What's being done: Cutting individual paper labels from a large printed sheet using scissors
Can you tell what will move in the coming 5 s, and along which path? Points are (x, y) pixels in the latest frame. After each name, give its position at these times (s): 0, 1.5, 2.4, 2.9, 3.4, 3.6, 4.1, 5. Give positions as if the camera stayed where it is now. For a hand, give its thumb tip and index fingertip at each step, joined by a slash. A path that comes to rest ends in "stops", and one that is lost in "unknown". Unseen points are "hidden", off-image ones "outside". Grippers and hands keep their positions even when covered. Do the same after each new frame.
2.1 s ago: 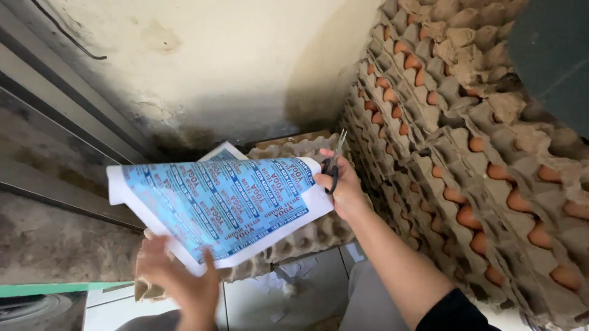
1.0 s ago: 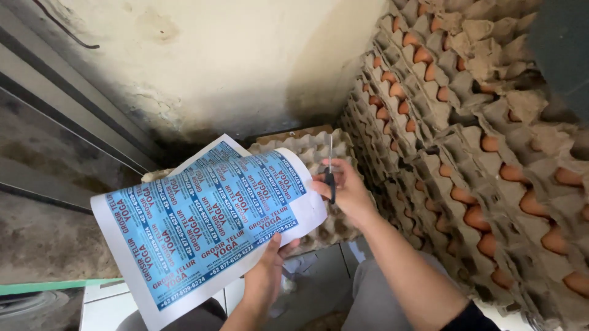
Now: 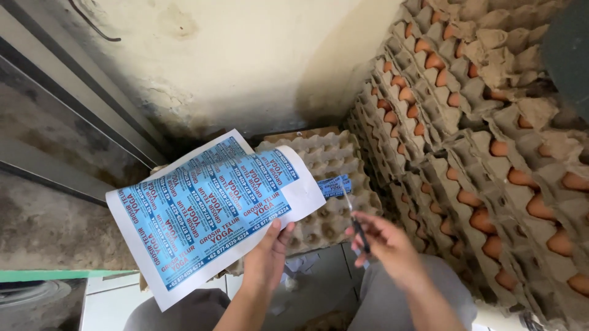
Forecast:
black-handled scissors: (355, 221) (318, 255) (317, 254) (317, 254) (317, 253) (317, 254) (316, 254) (312, 254)
left hand: (278, 221)/(256, 197) (292, 228)/(283, 220) (292, 228)/(283, 219) (292, 228)/(282, 218) (296, 230)/(288, 225) (296, 230)/(292, 229) (295, 231)/(293, 231) (279, 222)/(288, 235)
right hand: (359, 243)/(352, 215) (339, 254)/(315, 248) (317, 264)/(314, 248) (316, 266)/(313, 248) (331, 252)/(314, 251) (338, 250)/(315, 251) (315, 267)/(312, 250) (331, 253)/(309, 250)

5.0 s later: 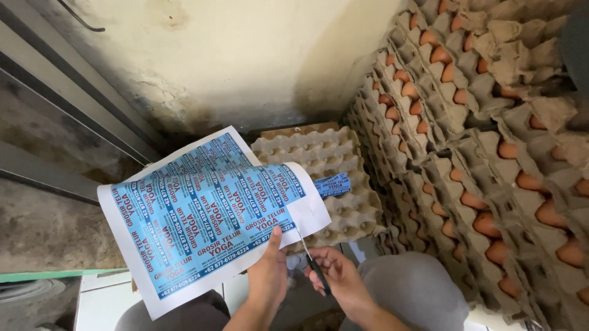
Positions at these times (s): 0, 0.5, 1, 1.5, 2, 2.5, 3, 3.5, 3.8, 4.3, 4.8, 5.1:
left hand: (275, 226)/(285, 239) (279, 232)/(259, 219) (280, 231)/(255, 220) (279, 232)/(262, 223) (279, 231)/(262, 220) (284, 235)/(273, 226) (282, 235)/(266, 223) (286, 238)/(275, 229) (285, 238)/(273, 227) (287, 239)/(268, 225) (287, 239)/(266, 223) (287, 238)/(270, 225)
right hand: (329, 259)/(307, 254) (308, 272)/(306, 255) (327, 259)/(308, 252) (310, 269)/(308, 254) (307, 270)/(307, 257) (329, 261)/(307, 255) (306, 271)/(308, 256) stops

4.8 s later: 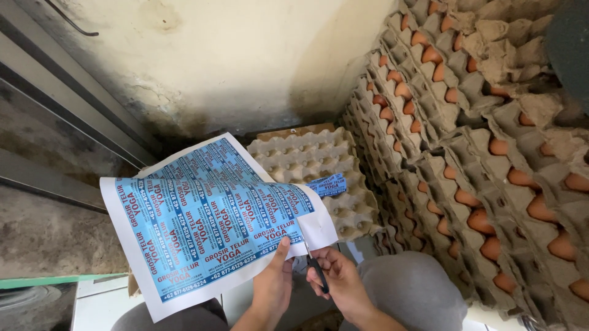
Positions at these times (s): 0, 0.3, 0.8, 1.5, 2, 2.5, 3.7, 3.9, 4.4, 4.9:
large blue printed label sheet: (212, 233) (212, 233) (212, 232) (210, 228) (187, 215) (209, 189) (276, 167) (273, 165) (277, 172) (265, 171)
black-handled scissors: (311, 259) (311, 259) (311, 259) (310, 258) (351, 235) (361, 207) (380, 197) (378, 197) (368, 195) (360, 243)
left hand: (285, 240)/(263, 225) (285, 239)/(268, 227) (286, 241)/(266, 226) (285, 238)/(277, 232) (253, 239)/(229, 205) (263, 282)/(264, 234) (273, 246)/(264, 221) (263, 240)/(258, 220) (263, 233)/(250, 204) (250, 223)/(244, 199)
right hand: (308, 269)/(309, 259) (307, 269)/(309, 259) (308, 269)/(309, 259) (304, 271)/(310, 260) (340, 245)/(339, 228) (347, 212)/(338, 201) (352, 198)/(373, 188) (350, 199)/(371, 189) (343, 199)/(363, 188) (345, 256)/(352, 226)

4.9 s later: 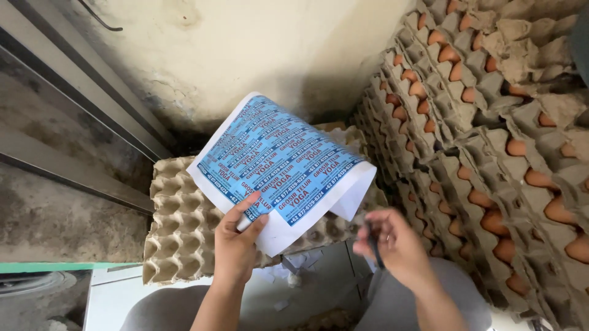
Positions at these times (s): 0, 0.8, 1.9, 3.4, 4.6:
black-handled scissors: (371, 239) (323, 261) (321, 257) stops
left hand: (264, 216)/(258, 192) (267, 217)/(261, 193) (269, 217)/(263, 195) (281, 223)/(269, 196) (286, 225)/(275, 198)
right hand: (356, 251)/(364, 222) (321, 277)/(321, 259) (316, 271)/(320, 257) stops

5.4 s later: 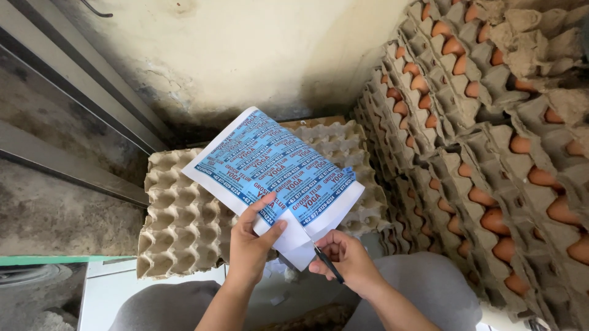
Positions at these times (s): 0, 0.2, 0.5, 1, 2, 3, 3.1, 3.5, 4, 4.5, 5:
right hand: (309, 264)/(317, 251) (308, 267)/(317, 252) (311, 266)/(315, 246) (315, 267)/(312, 242) (324, 247)/(310, 242) (319, 257)/(310, 237) (318, 256)/(310, 238) (317, 257)/(310, 238) stops

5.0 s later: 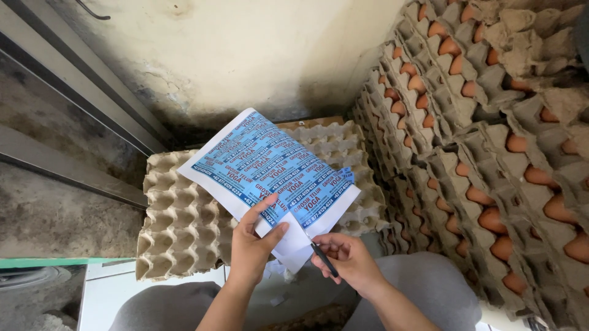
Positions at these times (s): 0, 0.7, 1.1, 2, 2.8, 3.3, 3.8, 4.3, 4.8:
large blue printed label sheet: (269, 172) (269, 172) (268, 171) (270, 177) (225, 183) (222, 196) (237, 208) (283, 198) (306, 216)
black-handled scissors: (315, 247) (315, 247) (315, 247) (365, 226) (359, 254) (371, 210) (379, 201) (462, 209) (497, 215)
white paper offcut: hidden hidden hidden (294, 233) (335, 284) hidden hidden hidden hidden
left hand: (286, 225)/(276, 196) (285, 224)/(276, 197) (285, 224)/(275, 196) (283, 228)/(267, 190) (203, 235)/(199, 200) (169, 231)/(189, 235) (205, 263)/(223, 271) (201, 284)/(230, 243) (143, 219)/(184, 178)
right hand: (314, 258)/(310, 242) (317, 255)/(311, 242) (314, 256)/(310, 246) (360, 244)/(350, 213) (349, 263)/(345, 241) (353, 220)/(365, 197) (360, 205)/(376, 188) (430, 202)/(458, 197) (449, 204)/(485, 197)

